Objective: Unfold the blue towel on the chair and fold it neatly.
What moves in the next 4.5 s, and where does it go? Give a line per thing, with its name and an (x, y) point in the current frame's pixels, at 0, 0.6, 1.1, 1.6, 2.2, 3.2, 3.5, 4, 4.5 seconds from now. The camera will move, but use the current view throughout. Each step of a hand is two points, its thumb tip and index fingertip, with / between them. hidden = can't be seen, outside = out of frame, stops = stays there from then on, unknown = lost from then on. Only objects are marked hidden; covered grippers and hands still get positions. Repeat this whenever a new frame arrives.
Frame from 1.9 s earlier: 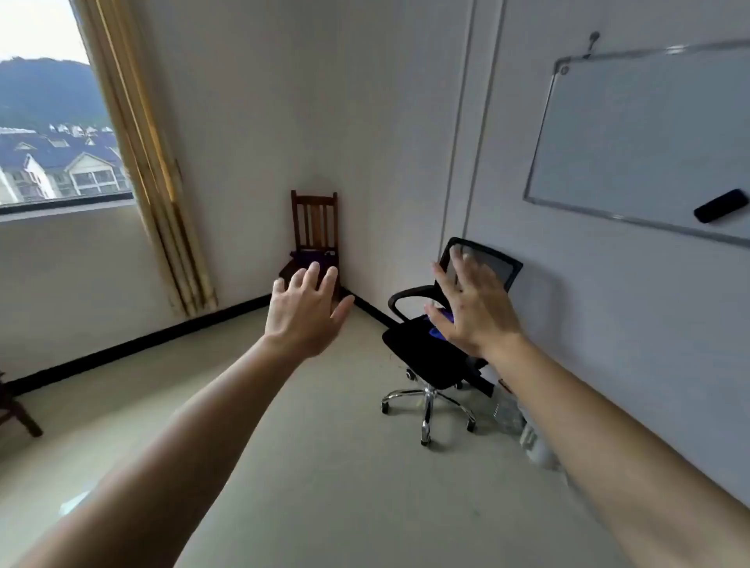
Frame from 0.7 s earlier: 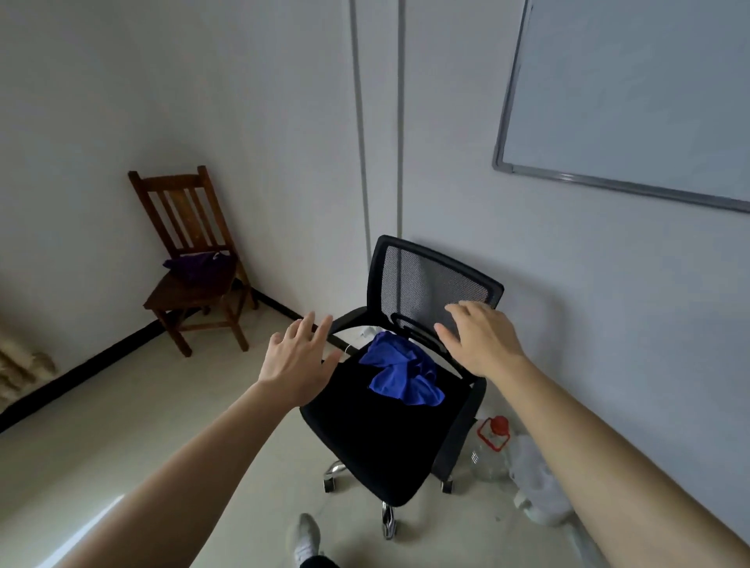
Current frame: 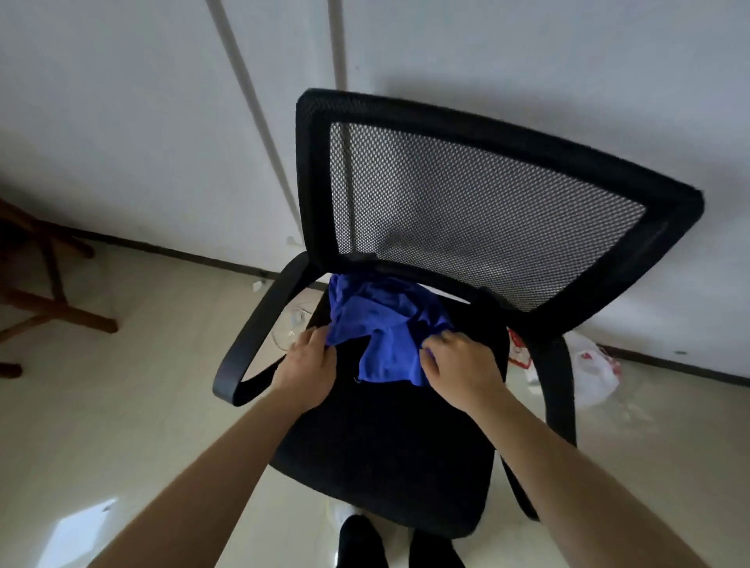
blue towel: (384, 324) (389, 321) (391, 361) (409, 380) (288, 486) (264, 559) hidden (436, 371) outside
left hand: (332, 346)/(327, 322) (332, 362)/(327, 355) (335, 417)/(327, 418) (294, 303)/(298, 288) (195, 357)/(213, 355) unknown
right hand: (425, 351)/(433, 356) (377, 357)/(377, 340) (407, 413)/(407, 404) (450, 323)/(450, 304) (421, 439)/(403, 415) unknown

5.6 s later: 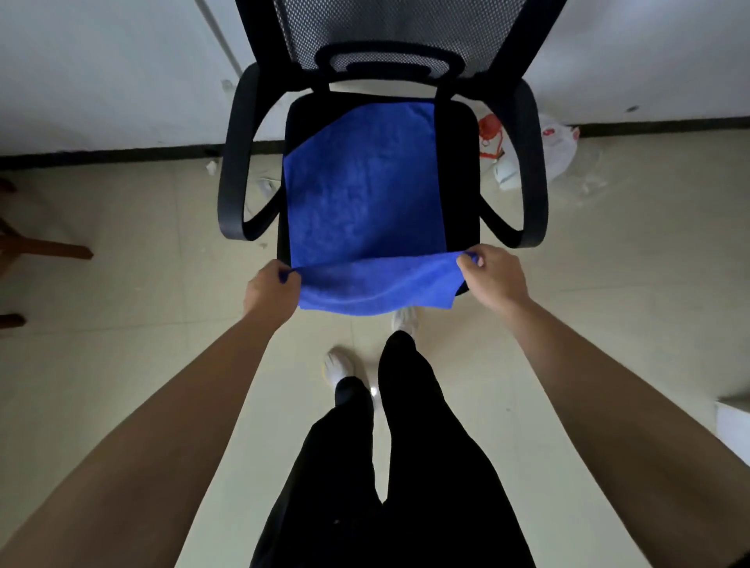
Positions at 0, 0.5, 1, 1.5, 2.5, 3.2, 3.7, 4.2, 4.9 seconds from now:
blue towel: (368, 213) (374, 190) (364, 188) (366, 181) (365, 192) (378, 232) (373, 233) (388, 245) (389, 249)
left hand: (290, 274)/(292, 276) (288, 139)/(289, 144) (280, 112)/(275, 117) (320, 212)/(295, 200) (308, 260)/(300, 264) (310, 300)/(296, 291) (314, 202)/(292, 188) (333, 274)/(341, 258) (340, 268)/(348, 235)
right hand: (466, 256)/(460, 260) (453, 123)/(452, 135) (426, 98)/(430, 103) (435, 172)/(449, 176) (445, 246)/(447, 252) (453, 284)/(468, 273) (385, 185)/(385, 158) (431, 235)/(414, 230) (407, 247)/(406, 242)

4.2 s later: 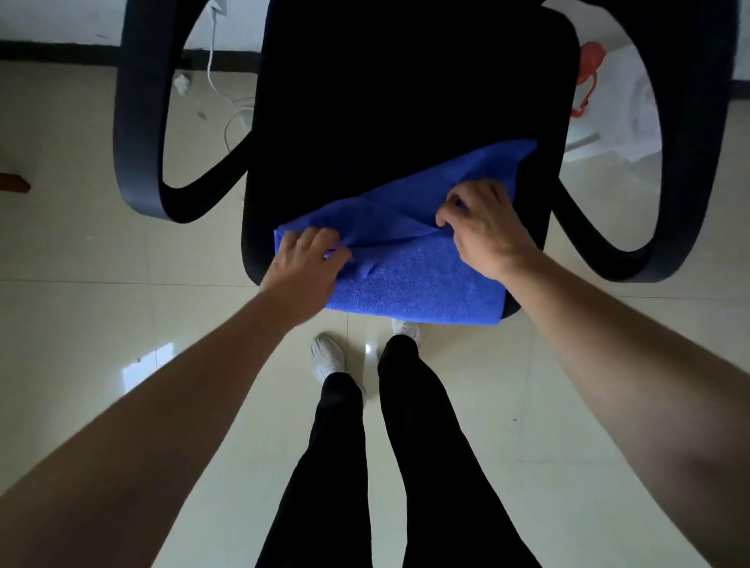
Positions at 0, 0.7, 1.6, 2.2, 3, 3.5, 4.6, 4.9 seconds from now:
blue towel: (408, 240) (409, 247) (385, 229) (398, 218) (401, 225) (390, 247) (388, 250) (344, 205)
left hand: (322, 275)/(335, 252) (332, 268)/(349, 221) (290, 154)/(284, 145) (325, 152)/(324, 94) (297, 235)/(302, 221) (304, 306)/(301, 281) (318, 213)/(287, 176) (233, 243)/(248, 228)
right hand: (475, 231)/(450, 222) (436, 246)/(435, 237) (409, 166)/(418, 154) (470, 142)/(484, 105) (516, 228)/(505, 213) (486, 319)/(476, 295) (470, 237)/(481, 229) (295, 242)/(303, 221)

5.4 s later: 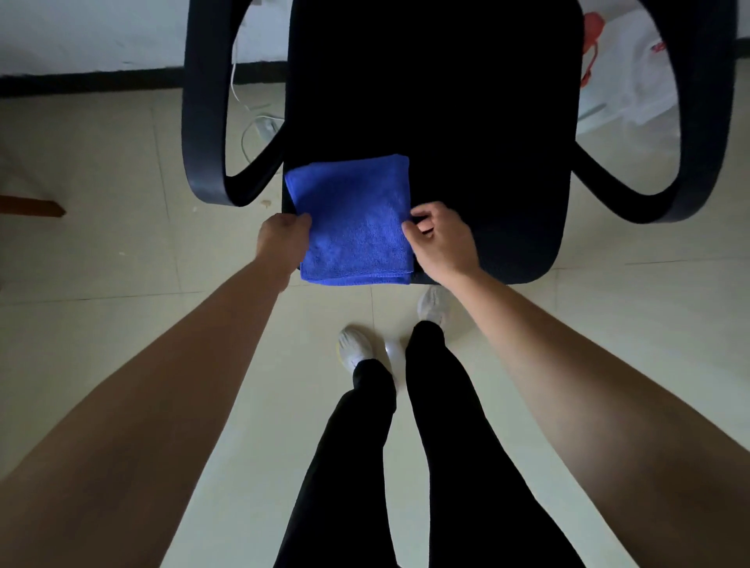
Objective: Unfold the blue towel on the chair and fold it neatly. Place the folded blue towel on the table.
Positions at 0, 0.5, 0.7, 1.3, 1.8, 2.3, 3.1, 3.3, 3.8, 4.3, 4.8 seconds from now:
blue towel: (354, 219) (356, 220) (361, 219) (409, 199) hidden hidden hidden hidden outside outside outside
left hand: (305, 226)/(305, 236) (328, 212)/(321, 220) (337, 210)/(329, 216) (394, 186)/(389, 181) unknown
right hand: (405, 221)/(411, 215) (391, 195)/(418, 211) (392, 206)/(409, 214) (469, 185)/(461, 185) unknown

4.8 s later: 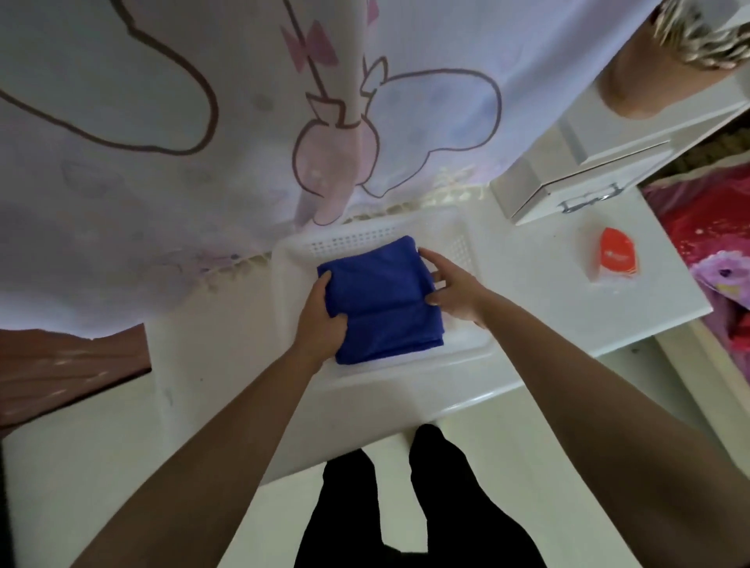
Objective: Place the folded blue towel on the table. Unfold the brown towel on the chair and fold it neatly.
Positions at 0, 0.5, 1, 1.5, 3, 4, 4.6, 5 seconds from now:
blue towel: (382, 302) (366, 308) (365, 308) (324, 360) hidden hidden hidden hidden
left hand: (343, 314)/(329, 270) (350, 312)/(339, 259) (340, 348)/(343, 272) (340, 136)/(317, 18) unknown
right hand: (434, 303)/(418, 254) (398, 323)/(389, 258) (384, 346)/(383, 273) (505, 157)/(579, 27) unknown

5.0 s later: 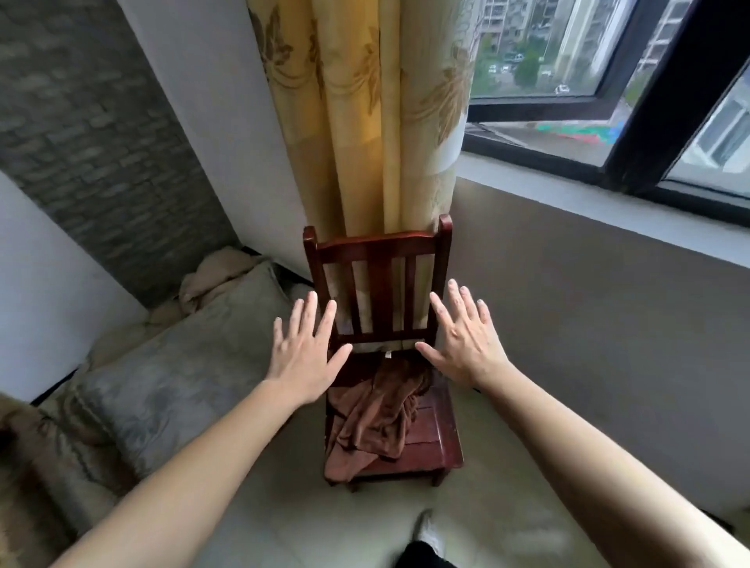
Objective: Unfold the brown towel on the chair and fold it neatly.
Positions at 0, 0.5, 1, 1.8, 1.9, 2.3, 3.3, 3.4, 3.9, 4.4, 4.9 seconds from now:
brown towel: (375, 416) (375, 416) (375, 416) (378, 410) (376, 411) (376, 406) (366, 366) (371, 350) (365, 354) (354, 362) (388, 308)
left hand: (348, 341)/(327, 298) (335, 359)/(320, 346) (333, 432)/(328, 429) (313, 433)/(311, 434) (314, 433)/(307, 432) (326, 388)/(318, 375) (308, 349)/(322, 346) (305, 332)/(319, 328) (289, 323)/(287, 321) (270, 251)/(270, 244) (297, 221)/(305, 217)
right hand: (416, 341)/(437, 291) (399, 363)/(405, 344) (351, 445)/(361, 430) (422, 416)/(424, 426) (424, 408)/(434, 410) (322, 470)/(333, 452) (402, 349)/(409, 347) (409, 326)/(410, 320) (422, 308)/(421, 302) (460, 252)/(453, 244) (479, 209)/(466, 201)

